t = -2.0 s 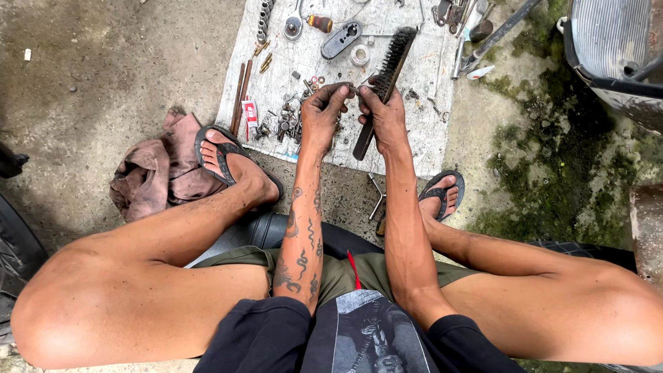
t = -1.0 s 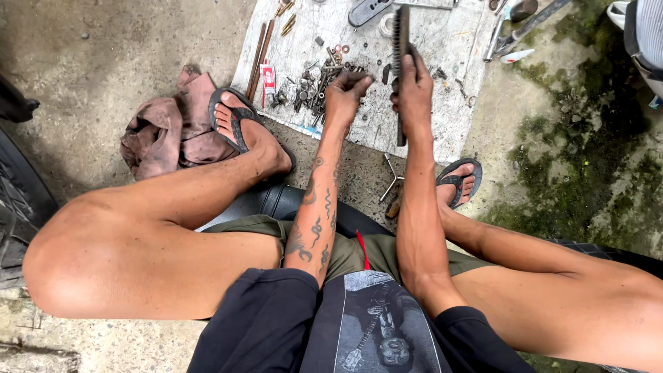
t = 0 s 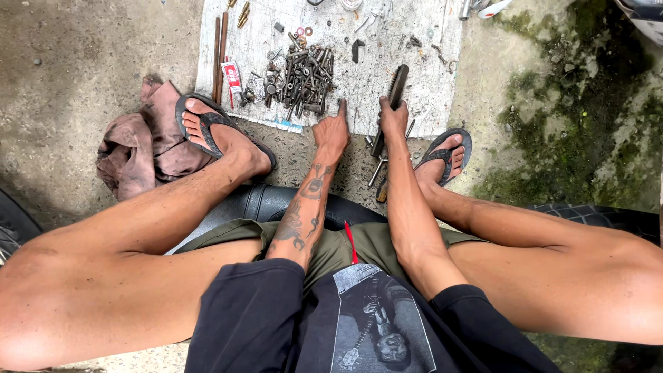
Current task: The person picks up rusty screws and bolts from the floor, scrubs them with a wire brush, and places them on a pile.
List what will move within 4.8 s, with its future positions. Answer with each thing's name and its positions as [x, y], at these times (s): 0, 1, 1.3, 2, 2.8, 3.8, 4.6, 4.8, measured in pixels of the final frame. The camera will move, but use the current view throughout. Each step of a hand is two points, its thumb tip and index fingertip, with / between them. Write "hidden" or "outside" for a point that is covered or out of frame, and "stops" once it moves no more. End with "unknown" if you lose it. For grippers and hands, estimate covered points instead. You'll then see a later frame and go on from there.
wooden-handled wire brush: [390, 109] [376, 71] [372, 64] [396, 72] [412, 64] outside [368, 4] [371, 5]
left hand: [343, 128]/[339, 108] [336, 40]/[338, 39] [335, 49]/[329, 41] [355, 43]/[350, 36] outside outside outside outside
right hand: [385, 99]/[391, 105] [376, 53]/[383, 59] [370, 52]/[374, 55] [397, 61]/[399, 62] [417, 53]/[419, 58] outside [360, 26]/outside [358, 22]/outside

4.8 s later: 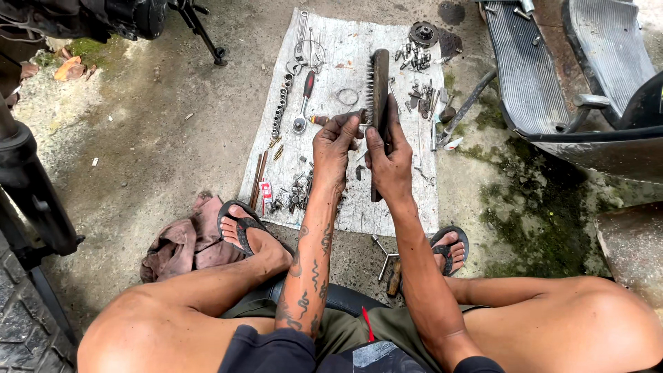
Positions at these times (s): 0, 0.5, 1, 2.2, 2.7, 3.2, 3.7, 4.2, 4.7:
wooden-handled wire brush: [378, 122] [363, 115] [377, 117] [364, 117] [346, 118] [372, 125] [384, 117] [376, 115] [366, 117]
rusty metal part with round eye: [358, 115] [345, 113] [350, 109] [348, 120] [333, 121] [348, 118] [357, 123] [361, 123] [352, 122]
left hand: [356, 118]/[357, 114] [352, 114]/[349, 108] [346, 112]/[348, 110] [347, 120]/[347, 121] [339, 115]/[341, 122] [341, 117]/[346, 119] [347, 121]/[352, 122] [356, 122]/[357, 116] [351, 125]/[353, 115]
right hand: [372, 130]/[391, 96] [356, 132]/[372, 96] [379, 123]/[379, 103] [363, 129]/[371, 100] [345, 135]/[351, 104] [375, 126]/[373, 110] [369, 129]/[383, 108] [361, 129]/[385, 98] [371, 126]/[377, 98]

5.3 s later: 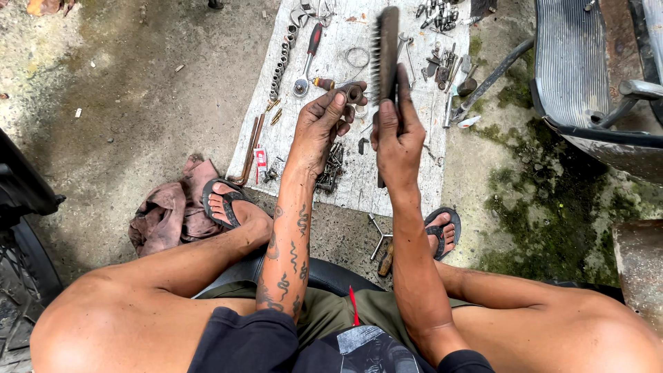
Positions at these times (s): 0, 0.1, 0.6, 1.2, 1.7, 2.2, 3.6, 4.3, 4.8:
wooden-handled wire brush: [385, 93] [376, 98] [357, 124] [355, 186] [346, 192] [352, 175] [341, 157] [336, 173] [336, 170]
rusty metal part with round eye: [352, 94] [354, 93] [342, 105] [344, 179] [337, 184] [341, 170] [327, 156] [306, 155] [324, 165]
left hand: [345, 96]/[361, 95] [348, 100]/[356, 85] [341, 107]/[342, 106] [342, 177]/[343, 179] [340, 180]/[340, 180] [342, 168]/[343, 168] [327, 156]/[330, 157] [300, 152]/[311, 152] [323, 163]/[329, 164]
right hand: [385, 104]/[404, 70] [376, 105]/[392, 72] [359, 119]/[364, 101] [356, 183]/[364, 173] [346, 188]/[353, 178] [349, 173]/[359, 160] [341, 161]/[348, 145] [337, 176]/[346, 162] [336, 178]/[342, 160]

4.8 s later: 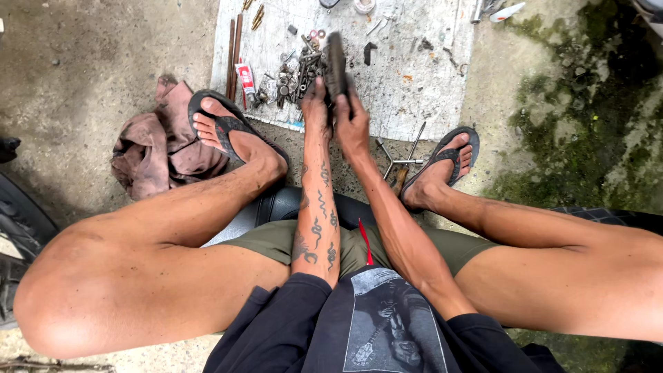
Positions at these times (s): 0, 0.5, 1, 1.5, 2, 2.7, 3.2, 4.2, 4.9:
wooden-handled wire brush: [340, 88] [367, 70] [364, 66] [338, 90] [336, 83] [358, 62] [350, 61] [340, 78] [343, 85]
rusty metal part with round eye: [323, 81] [343, 75] [346, 78] [312, 67] [320, 70] [342, 76] [337, 72] [319, 57] [318, 55]
left hand: [321, 79]/[328, 80] [336, 72]/[341, 73] [343, 79]/[345, 76] [311, 69]/[314, 68] [321, 71]/[321, 70] [340, 80]/[343, 76] [336, 75]/[338, 68] [320, 60]/[319, 53] [317, 57]/[314, 52]
right hand: [340, 99]/[346, 74] [350, 80]/[365, 73] [349, 81]/[362, 66] [340, 97]/[348, 74] [337, 97]/[348, 71] [347, 73]/[360, 50] [347, 73]/[360, 48] [338, 89]/[350, 62] [338, 99]/[356, 71]

